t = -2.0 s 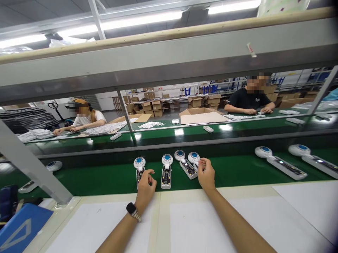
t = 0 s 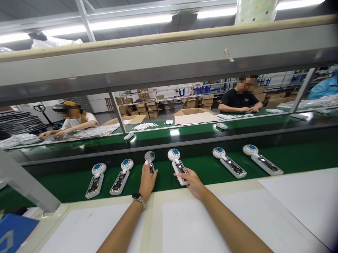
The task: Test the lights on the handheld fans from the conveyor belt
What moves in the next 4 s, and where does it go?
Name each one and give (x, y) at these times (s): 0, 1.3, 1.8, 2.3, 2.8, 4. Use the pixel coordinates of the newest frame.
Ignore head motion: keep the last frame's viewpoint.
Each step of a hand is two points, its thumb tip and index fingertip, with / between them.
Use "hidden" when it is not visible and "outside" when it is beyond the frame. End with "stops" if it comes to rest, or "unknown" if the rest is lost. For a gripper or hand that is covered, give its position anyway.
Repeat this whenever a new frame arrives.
white handheld fan: (151, 163) (159, 185) (166, 190) stops
white handheld fan: (178, 167) (177, 186) (179, 188) (178, 188) stops
left hand: (156, 170)/(153, 166) (167, 181)/(165, 176) (171, 195)/(171, 183) stops
right hand: (178, 173)/(179, 169) (182, 183)/(183, 175) (184, 195)/(182, 180) (184, 195)/(181, 180) (184, 195)/(181, 180) (184, 198)/(181, 180)

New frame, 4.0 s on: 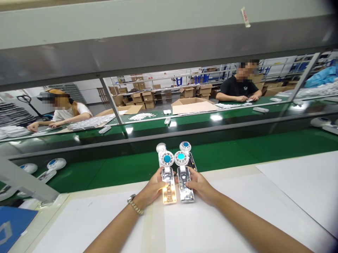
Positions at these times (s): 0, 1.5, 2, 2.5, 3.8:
left hand: (173, 183)/(172, 170) (172, 186)/(172, 169) (173, 188)/(172, 169) (174, 189)/(173, 171) (169, 176)/(173, 172)

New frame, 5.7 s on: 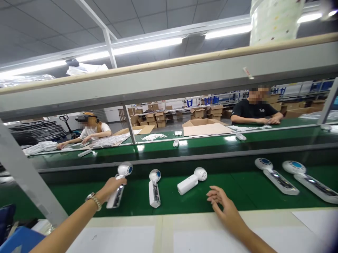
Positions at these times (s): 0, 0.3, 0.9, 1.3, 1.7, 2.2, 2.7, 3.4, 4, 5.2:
white handheld fan: (119, 186) outside (181, 246) (169, 229) (181, 225) (187, 230) (191, 231) (191, 232) (192, 231) (190, 234)
white handheld fan: hidden (187, 219) (206, 223) (202, 223) (203, 219) (205, 222) (206, 222) (206, 224) (207, 225) (207, 230)
left hand: (132, 182)/(127, 184) (184, 213)/(183, 214) (182, 205)/(183, 208) (176, 201)/(182, 211) (186, 228)/(184, 211) (189, 230)/(185, 210) (190, 229)/(185, 211) (189, 230)/(185, 210) (192, 234)/(185, 210) (193, 237)/(188, 209)
right hand: (212, 199)/(211, 189) (200, 213)/(188, 209) (205, 221)/(202, 205) (204, 222)/(200, 207) (205, 221)/(200, 206) (205, 226)/(200, 206) (204, 222)/(200, 205) (204, 225)/(200, 206) (206, 230)/(201, 206) (207, 233)/(200, 206)

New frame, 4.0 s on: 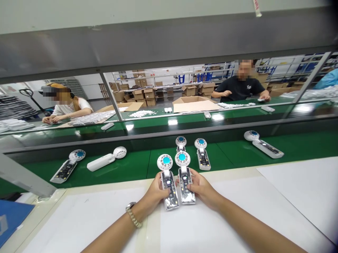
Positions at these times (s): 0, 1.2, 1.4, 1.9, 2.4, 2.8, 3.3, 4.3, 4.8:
white handheld fan: (168, 183) (166, 185) (160, 189) (99, 166) (61, 171) stops
white handheld fan: (185, 179) (183, 182) (180, 184) (208, 154) (182, 154) stops
white handheld fan: (181, 146) (181, 146) (181, 146) (181, 146) (181, 146) (130, 155) (131, 157) (166, 181) (166, 181)
white handheld fan: (203, 154) (203, 154) (203, 154) (203, 154) (203, 154) (143, 159) (158, 169) (190, 177) (189, 179)
left hand: (174, 191)/(170, 174) (175, 192)/(172, 174) (173, 186)/(173, 174) (123, 155)/(126, 159) (138, 162)/(133, 154) (136, 164)/(132, 157) (140, 166)/(139, 162) (169, 184)/(167, 172) (169, 186)/(168, 173)
right hand: (186, 186)/(183, 170) (186, 188)/(182, 170) (190, 177)/(184, 172) (210, 148)/(209, 151) (170, 162)/(174, 154) (142, 169)/(151, 158) (151, 184)/(156, 167) (190, 181)/(188, 166) (189, 182)/(188, 167)

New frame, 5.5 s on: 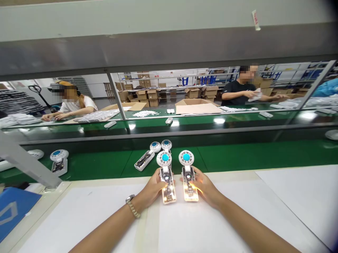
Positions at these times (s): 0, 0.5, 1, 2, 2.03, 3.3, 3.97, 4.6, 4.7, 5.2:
white handheld fan: (167, 179) (168, 179) (168, 179) (168, 179) (168, 179) (133, 176) (54, 161) stops
white handheld fan: (189, 176) (190, 177) (191, 177) (190, 177) (190, 176) (178, 168) (171, 161) stops
white handheld fan: (166, 148) (166, 148) (166, 148) (166, 148) (166, 148) (166, 148) (100, 157) (167, 162) (183, 173) (167, 184)
left hand: (171, 183)/(169, 172) (171, 183)/(170, 171) (171, 184)/(170, 171) (172, 188)/(170, 173) (172, 188)/(170, 173) (153, 163)/(155, 167) (108, 163)/(98, 166) (165, 179)/(159, 162) (181, 197)/(177, 175) (169, 178)/(173, 176)
right hand: (190, 181)/(187, 167) (190, 180)/(188, 167) (190, 180)/(188, 166) (190, 185)/(188, 167) (190, 185)/(188, 167) (194, 158)/(194, 159) (196, 159)/(197, 154) (179, 176)/(179, 161) (182, 173)/(181, 161) (171, 194)/(172, 174)

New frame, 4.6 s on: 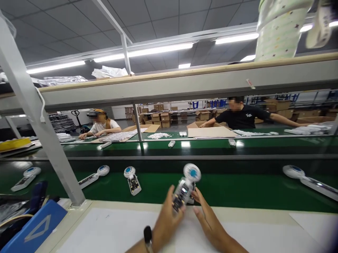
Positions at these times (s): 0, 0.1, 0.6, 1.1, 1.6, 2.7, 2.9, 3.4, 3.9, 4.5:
white handheld fan: (185, 188) (201, 202) (186, 212) (188, 223) (188, 224) (189, 223) (189, 223) (189, 224) (189, 224) (185, 196)
left hand: (182, 208)/(175, 187) (200, 233)/(195, 204) (187, 206)/(190, 205) (186, 205)/(178, 187) (185, 203)/(184, 192) (185, 203)/(185, 192) (186, 203)/(185, 192) (185, 204)/(185, 193) (184, 204)/(183, 191) (190, 216)/(191, 200)
right hand: (196, 206)/(196, 188) (199, 203)/(198, 189) (189, 227)/(189, 202) (189, 229)/(183, 212) (189, 231)/(182, 213) (190, 230)/(183, 213) (191, 233)/(184, 215) (192, 234)/(182, 215) (191, 235)/(183, 212) (196, 211)/(188, 206)

